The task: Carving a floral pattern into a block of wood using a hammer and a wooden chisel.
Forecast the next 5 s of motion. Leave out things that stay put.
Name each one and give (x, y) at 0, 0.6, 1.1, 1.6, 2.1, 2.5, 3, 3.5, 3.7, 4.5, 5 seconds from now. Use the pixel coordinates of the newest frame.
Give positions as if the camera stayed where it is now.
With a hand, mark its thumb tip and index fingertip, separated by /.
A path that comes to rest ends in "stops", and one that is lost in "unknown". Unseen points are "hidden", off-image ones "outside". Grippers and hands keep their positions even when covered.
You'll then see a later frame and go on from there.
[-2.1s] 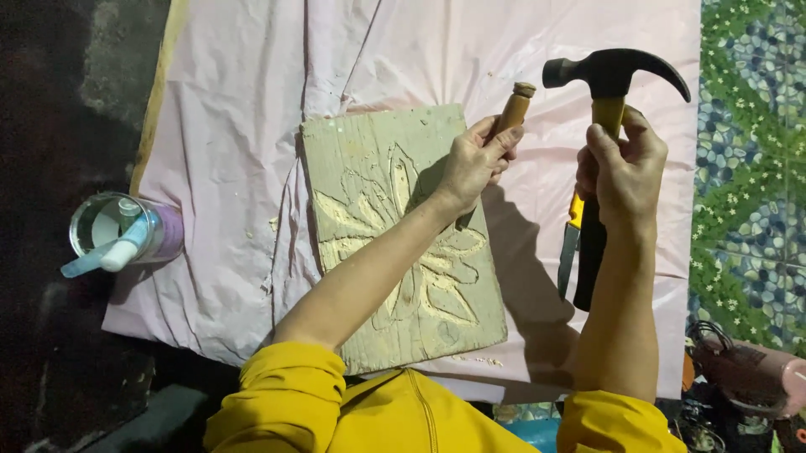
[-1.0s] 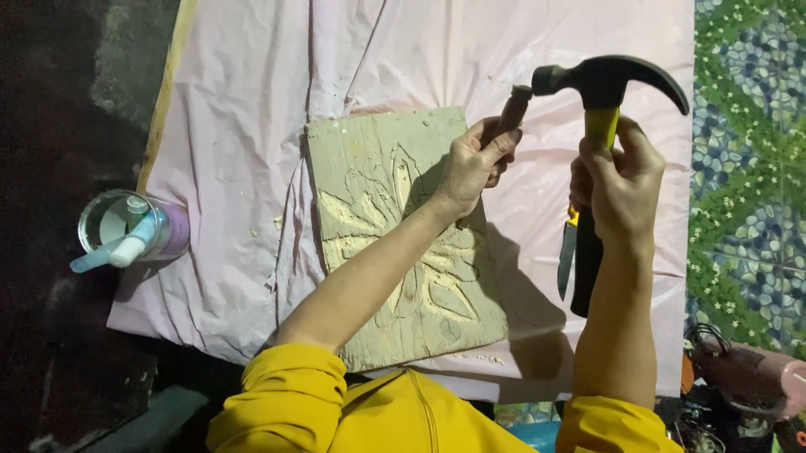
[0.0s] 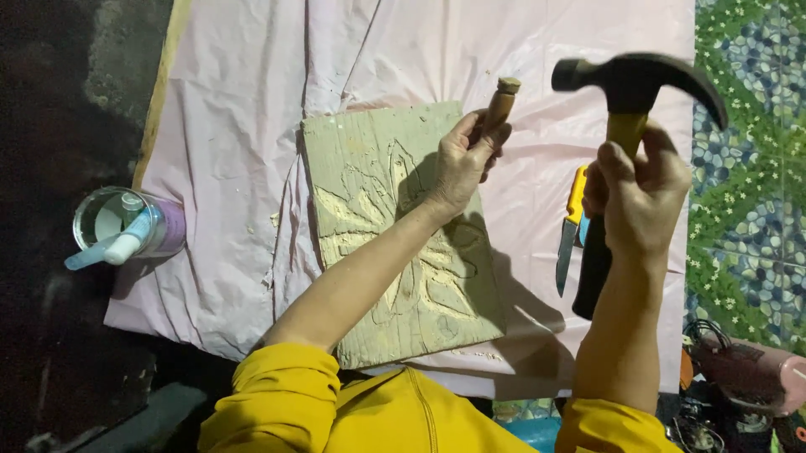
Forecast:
claw hammer with yellow and black handle: (625, 138) (577, 133) (563, 115) (533, 54) (515, 88) (562, 51) (559, 53) (557, 67) (544, 81) (563, 57) (538, 95)
wooden-handled chisel: (496, 116) (482, 115) (474, 119) (467, 116) (473, 117) (479, 118) (479, 117) (478, 121) (480, 120) (481, 121) (481, 135)
left hand: (501, 134)/(502, 115) (492, 130)/(492, 116) (485, 138)/(482, 124) (477, 130)/(477, 124) (483, 129)/(481, 128) (486, 132)/(481, 127) (488, 129)/(484, 129) (488, 128)/(484, 129) (491, 128)/(489, 131) (487, 137)/(487, 132) (485, 140)/(490, 144)
right hand: (605, 145)/(611, 140) (562, 141)/(569, 110) (545, 128)/(545, 99) (527, 79)/(522, 44) (515, 92)/(510, 84) (549, 81)/(543, 48) (547, 82)/(543, 51) (551, 89)/(548, 59) (539, 102)/(534, 74) (554, 84)/(550, 67) (536, 106)/(531, 93)

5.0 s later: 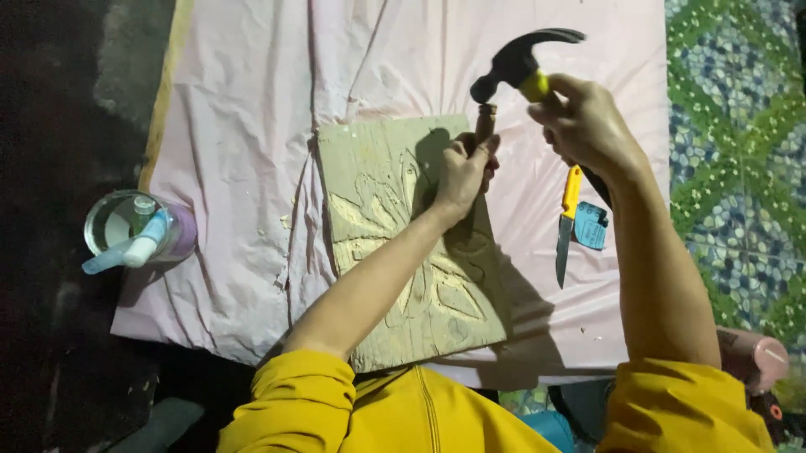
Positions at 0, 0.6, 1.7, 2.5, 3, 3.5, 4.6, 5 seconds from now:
claw hammer with yellow and black handle: (540, 93) (574, 114) (573, 76) (562, 81) (600, 103) (596, 124) (603, 136) (633, 142)
wooden-handled chisel: (484, 132) (480, 121) (487, 125) (476, 130) (470, 122) (486, 130) (486, 133) (493, 142)
left hand: (488, 137)/(492, 141) (493, 131)/(484, 132) (500, 136)/(487, 133) (492, 133)/(483, 137) (479, 137)/(475, 131) (493, 150)/(488, 141) (498, 146)/(489, 143) (507, 156)/(498, 146)
right hand: (539, 102)/(532, 92) (564, 126)/(561, 110) (569, 90)/(565, 72) (555, 97)/(551, 81) (588, 112)/(586, 101) (585, 136)/(582, 114) (590, 142)/(592, 127) (613, 148)/(615, 118)

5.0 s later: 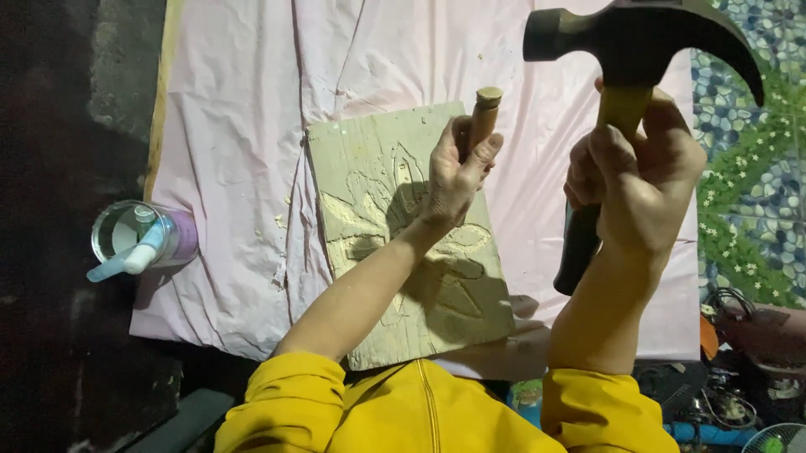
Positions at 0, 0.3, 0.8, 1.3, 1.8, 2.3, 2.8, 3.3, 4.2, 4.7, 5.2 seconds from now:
claw hammer with yellow and black handle: (622, 117) (613, 139) (604, 145) (573, 98) (569, 77) (562, 162) (540, 234) (500, 216) (539, 227) (539, 222) (545, 228)
wooden-handled chisel: (481, 127) (482, 131) (488, 138) (484, 131) (479, 114) (475, 159) (322, 214) (302, 229) (407, 226) (466, 245) (472, 278)
wood block with carved flower: (408, 235) (408, 235) (408, 235) (408, 235) (408, 235) (408, 235) (415, 242) (388, 234) (420, 229) stops
left hand: (495, 141)/(488, 131) (496, 144)/(486, 136) (504, 155)/(490, 153) (501, 148)/(487, 147) (489, 128)/(482, 132) (496, 189)/(487, 165) (337, 223)/(322, 207) (328, 244)/(317, 231) (414, 240)/(415, 227) (454, 247)/(463, 230) (457, 274)/(471, 258)
right hand: (600, 126)/(602, 91) (591, 147)/(600, 118) (582, 153)/(603, 116) (565, 117)/(560, 85) (561, 100)/(555, 70) (558, 157)/(547, 152) (509, 214)/(513, 205) (477, 207)/(478, 192) (519, 214)/(520, 206) (525, 215)/(523, 211) (528, 219)/(525, 214)

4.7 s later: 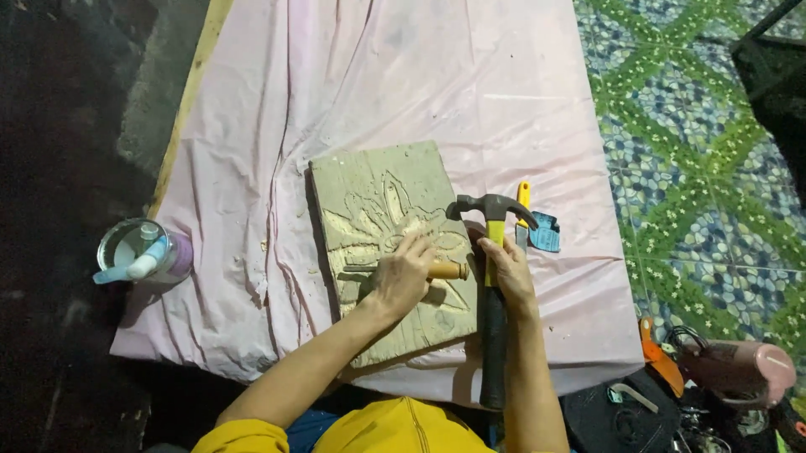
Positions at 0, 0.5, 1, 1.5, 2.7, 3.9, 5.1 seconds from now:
claw hammer with yellow and black handle: (495, 247) (498, 246) (499, 248) (533, 258) (542, 225) (535, 236) (497, 93)
wooden-handled chisel: (436, 269) (442, 299) (446, 235) (437, 171) (443, 163) (443, 172) (435, 158)
left hand: (425, 272)/(432, 256) (428, 297)/(440, 280) (451, 260)/(473, 241) (440, 170)/(456, 172) (449, 159)/(463, 170) (453, 172)/(463, 182) (457, 160)/(448, 171)
right hand: (483, 241)/(482, 239) (483, 239)/(482, 237) (481, 242)/(482, 232) (523, 259)/(521, 256) (526, 226)/(524, 218) (520, 237)/(518, 228) (493, 115)/(501, 120)

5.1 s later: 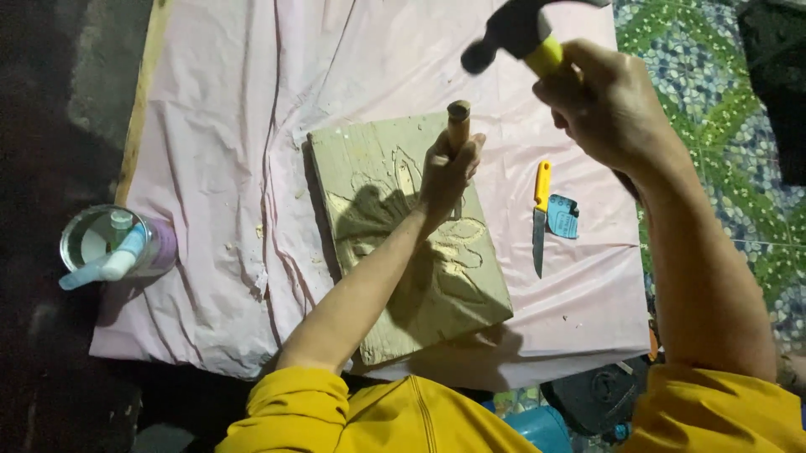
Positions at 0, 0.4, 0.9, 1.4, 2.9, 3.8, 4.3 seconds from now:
claw hammer with yellow and black handle: (548, 63) (536, 71) (533, 59) (520, 58) (518, 77) (585, 245) (584, 274)
wooden-handled chisel: (457, 135) (462, 127) (459, 123) (461, 118) (464, 120) (479, 145) (490, 149)
left hand: (483, 138)/(470, 151) (485, 129)/(472, 142) (480, 132)/(471, 135) (484, 125)/(477, 132) (485, 124)/(478, 136) (504, 145)/(492, 156) (506, 159)/(506, 153)
right hand: (539, 90)/(548, 97) (530, 93)/(531, 92) (527, 87)/(522, 72) (515, 84)/(511, 82) (516, 95)/(513, 87) (574, 248)/(569, 230) (574, 275)/(570, 258)

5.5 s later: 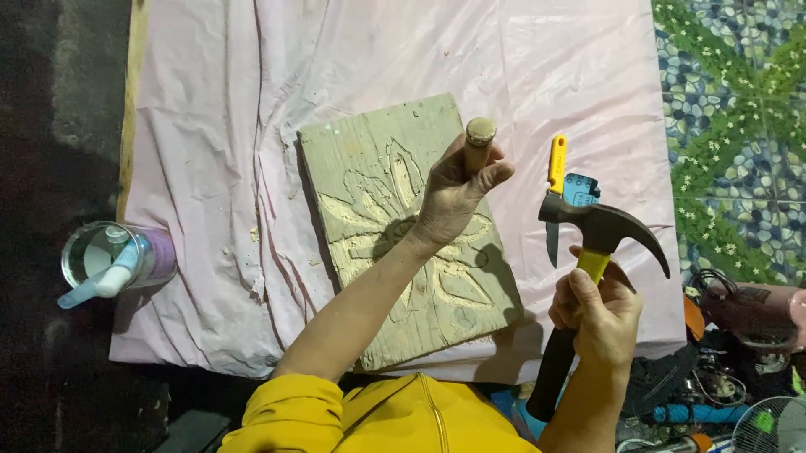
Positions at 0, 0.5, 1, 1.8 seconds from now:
claw hammer with yellow and black handle: (589, 268) (592, 274) (594, 282) (593, 285)
wooden-handled chisel: (476, 154) (477, 166) (476, 174) (472, 173)
left hand: (516, 163)/(502, 151) (522, 173)/(505, 167) (520, 180)/(503, 174) (518, 177)/(499, 172)
right hand: (577, 271)/(574, 248) (579, 276)/(576, 254) (582, 283)/(579, 262) (580, 287)/(577, 265)

